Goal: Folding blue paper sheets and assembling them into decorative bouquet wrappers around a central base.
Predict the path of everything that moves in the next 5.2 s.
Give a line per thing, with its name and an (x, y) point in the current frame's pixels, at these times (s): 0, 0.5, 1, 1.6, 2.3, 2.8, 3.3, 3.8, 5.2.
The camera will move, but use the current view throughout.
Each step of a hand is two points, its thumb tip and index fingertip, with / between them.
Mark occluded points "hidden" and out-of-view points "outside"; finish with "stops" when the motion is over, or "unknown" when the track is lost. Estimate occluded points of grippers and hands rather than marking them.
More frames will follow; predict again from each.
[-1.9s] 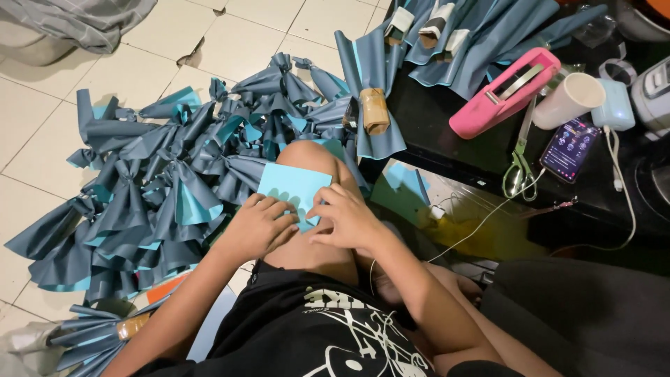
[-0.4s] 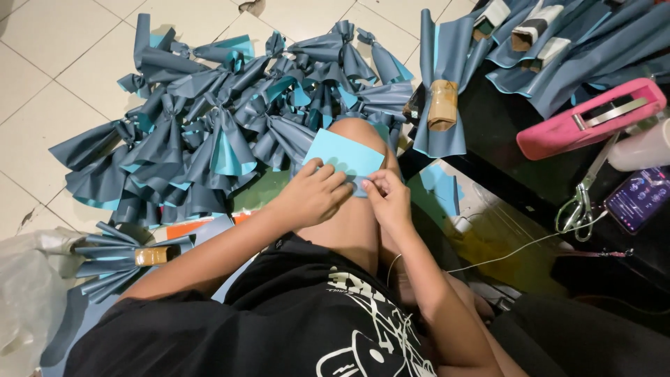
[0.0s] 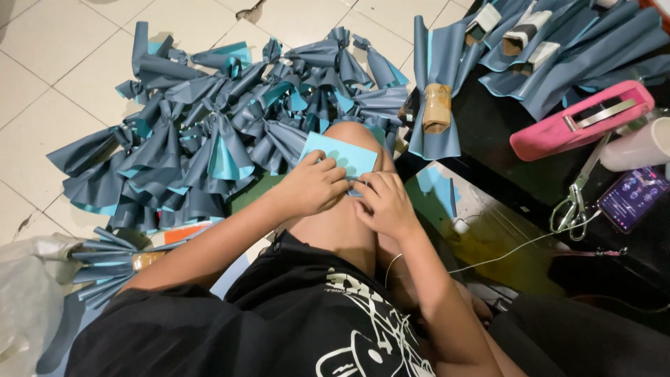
small two-tone blue paper sheet: (341, 160) (347, 164) (341, 162) (356, 150) (349, 155) (382, 141) (386, 118) (427, 116) (434, 114)
blue bouquet wrapper with cardboard base: (438, 90) (438, 90) (438, 90) (438, 90) (438, 90) (438, 90) (434, 101) (460, 126) (456, 128)
left hand: (344, 190)/(338, 185) (344, 186)/(334, 183) (317, 178)/(306, 171) (364, 168)/(356, 146) (345, 139)/(335, 125) (370, 178)/(366, 171) (380, 152)/(378, 150) (431, 149)/(428, 145) (429, 145)/(427, 141)
right hand: (353, 199)/(354, 183) (355, 191)/(356, 188) (359, 184)/(364, 179) (360, 183)/(380, 157) (357, 187)/(364, 183) (389, 174)/(394, 169) (428, 125)/(446, 124) (451, 150)/(460, 152) (446, 152)/(462, 154)

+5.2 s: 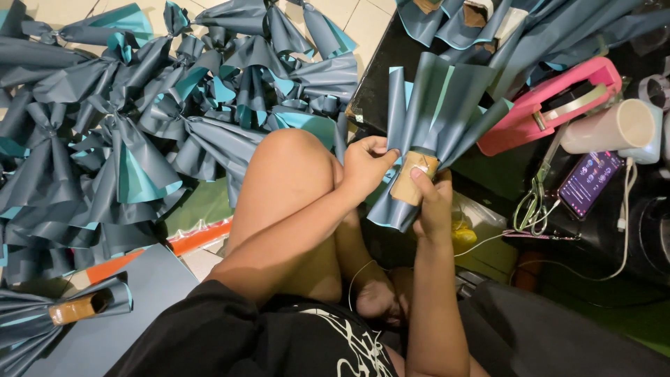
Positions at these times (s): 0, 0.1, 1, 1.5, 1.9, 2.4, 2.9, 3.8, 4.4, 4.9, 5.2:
small two-tone blue paper sheet: (396, 113) (395, 113) (382, 111) (397, 100) (432, 102) (474, 123) (500, 146) (522, 108) (481, 80) (481, 90) (520, 137)
blue bouquet wrapper with cardboard base: (426, 141) (425, 141) (411, 135) (427, 132) (468, 131) (520, 166) (567, 195) (591, 209) (589, 221) (583, 215) (578, 261)
left hand: (394, 152)/(391, 145) (394, 152)/(391, 146) (383, 156)/(376, 136) (393, 157)/(390, 140) (412, 164)/(412, 144) (438, 187)/(441, 170) (457, 210)/(464, 194) (473, 203)/(468, 194) (474, 245)/(473, 201) (466, 235)/(451, 185) (444, 258)/(449, 210)
right hand: (415, 169)/(431, 162) (414, 169)/(431, 162) (390, 167)/(425, 163) (398, 167)/(431, 162) (419, 183)/(456, 157) (443, 206)/(474, 166) (455, 225)/(493, 177) (466, 222)/(517, 174) (456, 208)/(498, 165) (461, 216)/(498, 173) (483, 218)/(489, 170)

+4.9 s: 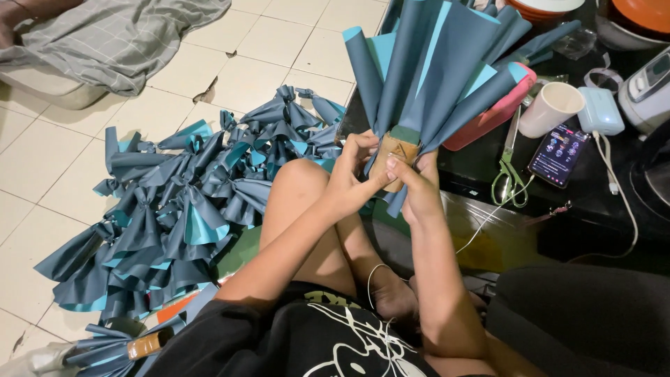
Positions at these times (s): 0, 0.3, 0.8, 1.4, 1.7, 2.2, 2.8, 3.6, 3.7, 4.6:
small two-tone blue paper sheet: (364, 78) (408, 101) (450, 178) (425, 103) (448, 115) (483, 131) (524, 152) (531, 149) (532, 148) (551, 164)
blue bouquet wrapper with cardboard base: (414, 111) (433, 146) (438, 218) (427, 140) (446, 184) (459, 208) (502, 170) (518, 175) (520, 177) (517, 214)
pink tape dispenser: (494, 113) (494, 113) (494, 113) (494, 113) (494, 113) (477, 97) (471, 107) stops
left hand: (394, 173)/(376, 142) (386, 196)/(382, 161) (386, 229)/(392, 205) (383, 164)/(385, 143) (418, 183)/(429, 169) (439, 207)/(448, 197) (457, 185)/(466, 165) (466, 192)/(474, 171) (467, 192)/(474, 173) (451, 201)/(469, 185)
right hand: (388, 161)/(411, 132) (413, 166)/(411, 136) (570, 158)/(517, 119) (639, 163)/(616, 145) (469, 91)/(485, 92) (460, 119)/(496, 119) (475, 165)/(469, 176) (485, 217)/(478, 220) (484, 215)/(479, 220) (466, 178)/(491, 167)

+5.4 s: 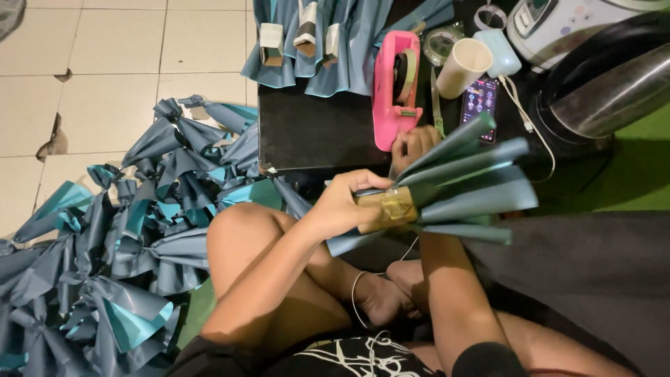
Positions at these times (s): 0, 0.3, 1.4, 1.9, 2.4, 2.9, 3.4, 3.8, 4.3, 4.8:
small two-tone blue paper sheet: (446, 150) (482, 199) (343, 33) (331, 56) (321, 77) (312, 97) (290, 112) (283, 115) (335, 144) (327, 138)
blue bouquet wrapper with cardboard base: (440, 199) (449, 236) (351, 90) (398, 110) (397, 120) (356, 121) (339, 123) (326, 128) (359, 145) (358, 146)
left hand: (384, 213)/(390, 186) (393, 249)/(400, 217) (301, 122)/(298, 96) (355, 157)/(351, 126) (363, 174)/(355, 155) (356, 180)/(323, 158) (330, 168)/(313, 159) (332, 174)/(309, 148) (335, 202)/(328, 165) (334, 201)/(322, 177)
right hand: (401, 129)/(403, 147) (412, 126)/(410, 135) (367, 165)/(372, 168) (369, 173)/(369, 168) (360, 177)/(365, 168) (364, 162)/(377, 153) (347, 171)/(361, 156) (338, 172)/(366, 140) (394, 115)/(415, 102) (394, 104)/(410, 104)

